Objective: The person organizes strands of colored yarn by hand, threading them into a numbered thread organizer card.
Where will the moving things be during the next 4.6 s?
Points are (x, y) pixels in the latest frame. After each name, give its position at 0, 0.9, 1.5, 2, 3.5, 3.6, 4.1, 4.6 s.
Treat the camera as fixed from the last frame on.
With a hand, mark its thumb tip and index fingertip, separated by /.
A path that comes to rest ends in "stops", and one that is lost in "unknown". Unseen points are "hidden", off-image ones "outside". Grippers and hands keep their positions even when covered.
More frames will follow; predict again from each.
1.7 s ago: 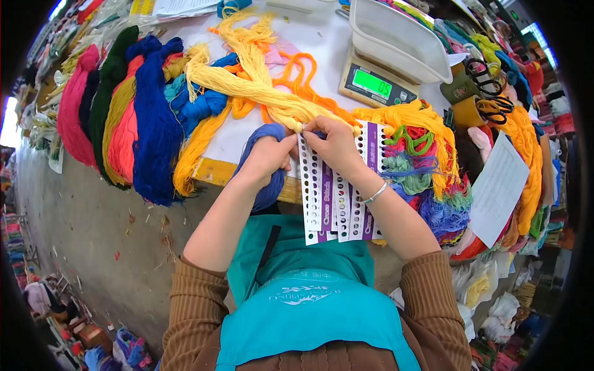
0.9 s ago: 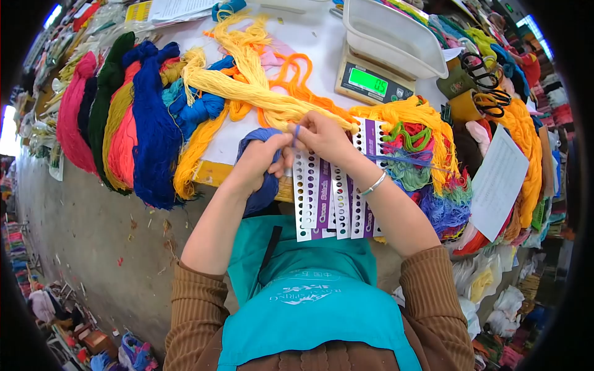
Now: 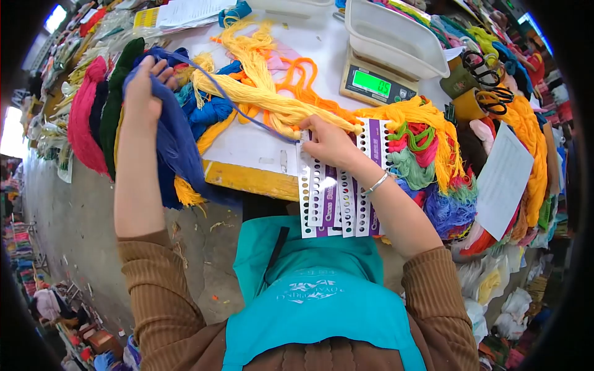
blue-violet yarn skein: (175, 130) (261, 182) (257, 175) (257, 172) (256, 172) (256, 172) (242, 203) (162, 230)
blue yarn strand: hidden hidden hidden hidden (301, 178) (300, 178) (302, 169) (425, 146)
left hand: (151, 56)/(159, 58) (276, 162)/(293, 147) (294, 168)/(290, 142) (294, 165)/(291, 142) (292, 165)/(291, 144) (291, 163)/(291, 143) (214, 173)/(218, 182) (90, 234)/(96, 247)
right hand: (308, 146)/(306, 131) (314, 165)/(311, 165) (310, 164)/(308, 168) (314, 158)/(312, 163) (309, 164)/(311, 168) (306, 167)/(307, 170) (348, 141)/(342, 143) (526, 108)/(525, 109)

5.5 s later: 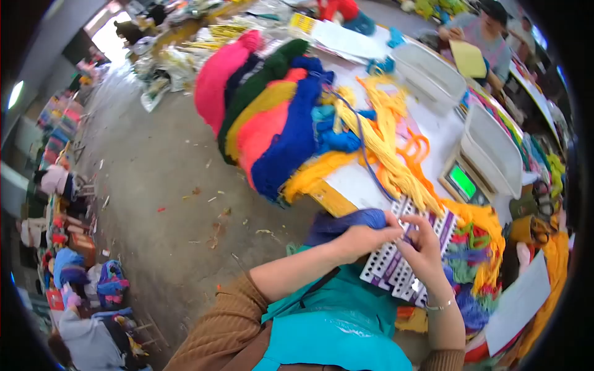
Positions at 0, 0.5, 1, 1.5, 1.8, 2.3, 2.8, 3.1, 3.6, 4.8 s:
blue-violet yarn skein: (343, 224) (364, 206) (369, 205) (373, 203) (374, 202) (368, 198) (365, 202) (369, 207) (370, 205) (387, 195)
blue yarn strand: (455, 255) (474, 256) (471, 254) stops
white and purple thread card: (394, 255) (399, 242) (399, 247) (399, 248) (401, 249) (398, 248) (398, 248) (399, 247) (401, 248) (405, 250)
left hand: (401, 231)/(396, 234) (401, 206)/(400, 207) (410, 211)/(410, 211) (408, 205)/(406, 213) (410, 204)/(407, 213) (398, 200)/(396, 205) (399, 195)/(395, 201) (405, 194)/(400, 200) (407, 194)/(404, 203) (416, 205)/(412, 212)
right hand: (399, 243)/(402, 222) (424, 211)/(423, 210) (417, 211)/(417, 208) (420, 207)/(421, 205) (417, 207)/(417, 204) (414, 208)/(416, 205) (413, 206)/(417, 204) (409, 205)/(415, 205) (409, 206)/(416, 205) (418, 199)/(416, 199)

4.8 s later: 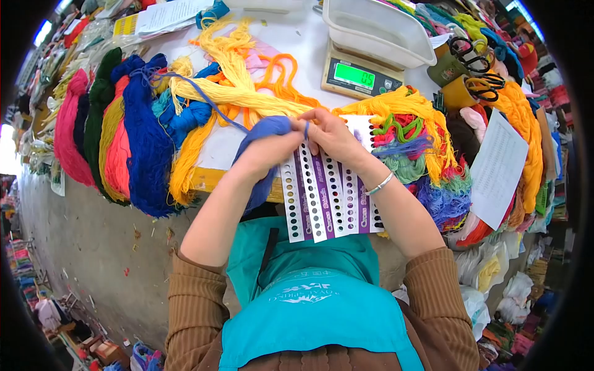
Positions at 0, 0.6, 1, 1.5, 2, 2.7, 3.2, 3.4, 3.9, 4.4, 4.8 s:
blue-violet yarn skein: (260, 144) (163, 141) (214, 172) (248, 199) (247, 190) (241, 186) (249, 187) (250, 186) (250, 184) (247, 185) (233, 204)
blue yarn strand: (404, 148) (225, 108) stops
blue yarn strand: hidden hidden hidden hidden hidden hidden hidden hidden hidden (283, 171) (284, 186)
left hand: (301, 133)/(301, 143) (127, 65)/(135, 63) (191, 126)/(232, 108) (247, 170)/(275, 154) (273, 189)/(278, 159) (267, 172)/(274, 157) (259, 165)/(279, 153) (260, 164)/(281, 152) (263, 165)/(284, 154) (269, 168)/(282, 160) (224, 171)/(232, 190)
right hand: (301, 126)/(301, 125) (291, 155)/(300, 128) (280, 155)/(281, 143) (298, 177)/(293, 173) (303, 177)/(306, 174) (296, 176)/(296, 179) (287, 178)/(283, 179) (278, 178)/(275, 176) (275, 177)/(273, 177) (290, 172)/(289, 174) (302, 179)/(300, 178)

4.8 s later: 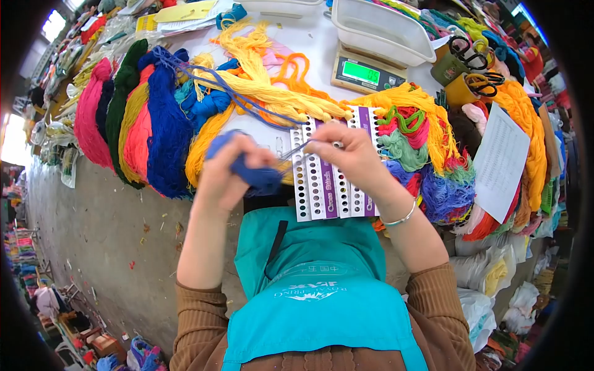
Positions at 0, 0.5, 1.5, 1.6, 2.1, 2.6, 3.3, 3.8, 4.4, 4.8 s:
blue-violet yarn skein: (249, 167) (199, 193) (273, 150) (269, 150) (283, 139) (277, 140) (288, 136) (277, 159) (204, 122) (272, 151)
blue yarn strand: (295, 153) (415, 120) (411, 137) (411, 137) (410, 138) (411, 138) (412, 138) (303, 121) (264, 90) (265, 90)
white and purple thread card: (343, 185) (343, 185) (343, 185) (347, 167) (354, 167) (351, 167) (352, 169) (351, 171) (343, 169) (344, 131)
left hand: (243, 137)/(249, 153) (93, 213)/(95, 219) (320, 128)/(321, 135) (313, 122)/(319, 127) (330, 121)/(334, 130) (314, 122)/(316, 128) (331, 121)/(332, 135) (289, 104)/(283, 115) (201, 59)/(208, 59) (266, 119)/(299, 109)
right hand: (311, 149)/(310, 149) (513, 83)/(513, 91) (331, 137)/(331, 132) (341, 120)/(341, 120) (342, 119)/(343, 118) (338, 122)/(340, 120) (336, 112)/(339, 117) (335, 124)/(336, 109) (328, 136)/(334, 110) (294, 154)/(288, 143)

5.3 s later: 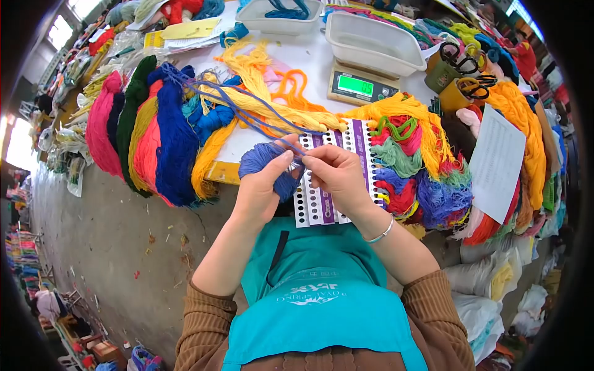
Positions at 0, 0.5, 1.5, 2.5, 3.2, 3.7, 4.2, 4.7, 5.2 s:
blue-violet yarn skein: (269, 165) (266, 165) (276, 164) (205, 195) (199, 194) (294, 150) (300, 146) stops
blue yarn strand: hidden (299, 156) (298, 152) (380, 136) (438, 145) (422, 151) stops
white and purple thread card: (360, 162) (360, 162) (360, 162) (360, 162) (360, 162) (360, 162) (368, 169) stops
left hand: (287, 153)/(294, 139) (293, 158)/(293, 139) (285, 148)/(299, 139) (116, 177)/(116, 185) (240, 145)/(257, 127) (342, 132)/(340, 137) (345, 133)/(347, 137) (346, 133)/(346, 143) (337, 131)/(337, 132)
right hand: (307, 159)/(305, 160) (310, 156)/(307, 158) (303, 159)/(303, 159) (447, 82)/(448, 94) (376, 128)/(372, 111) (351, 139)/(349, 133) (357, 130)/(357, 131) (355, 130)/(357, 129) (347, 134)/(352, 132)

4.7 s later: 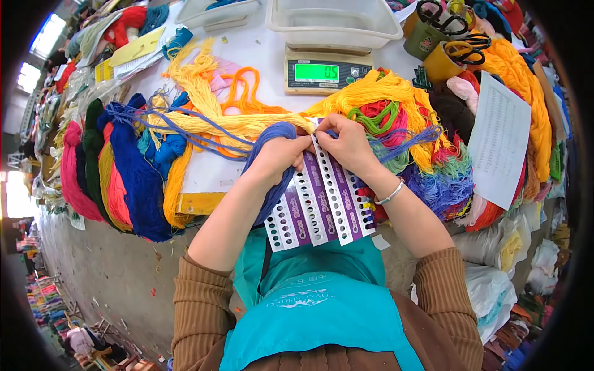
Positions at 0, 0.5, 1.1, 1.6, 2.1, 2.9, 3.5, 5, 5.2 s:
blue-violet yarn skein: (263, 158) (257, 165) (273, 146) (197, 192) (126, 192) (179, 315) (135, 298) (283, 354) (348, 353)
blue yarn strand: (408, 143) (409, 141) (409, 137) (255, 134) (204, 118) (217, 123) stops
white and purple thread card: (340, 187) (337, 190) (338, 189) (338, 184) (336, 183) (333, 174) stops
left hand: (309, 139)/(311, 150) (295, 142)/(296, 143) (316, 142)/(310, 143) (171, 137)/(167, 152) (121, 145)/(115, 128) (149, 292)/(155, 286) (131, 305)/(94, 275) outside/(283, 361) outside/(363, 366)
right hand: (320, 134)/(322, 131) (310, 141)/(317, 135) (312, 134)/(314, 126) (312, 142)/(310, 127) (304, 145)/(305, 125) (186, 309)/(177, 301) (193, 272)/(189, 265) (267, 364)/(261, 345) (335, 366)/(316, 348)

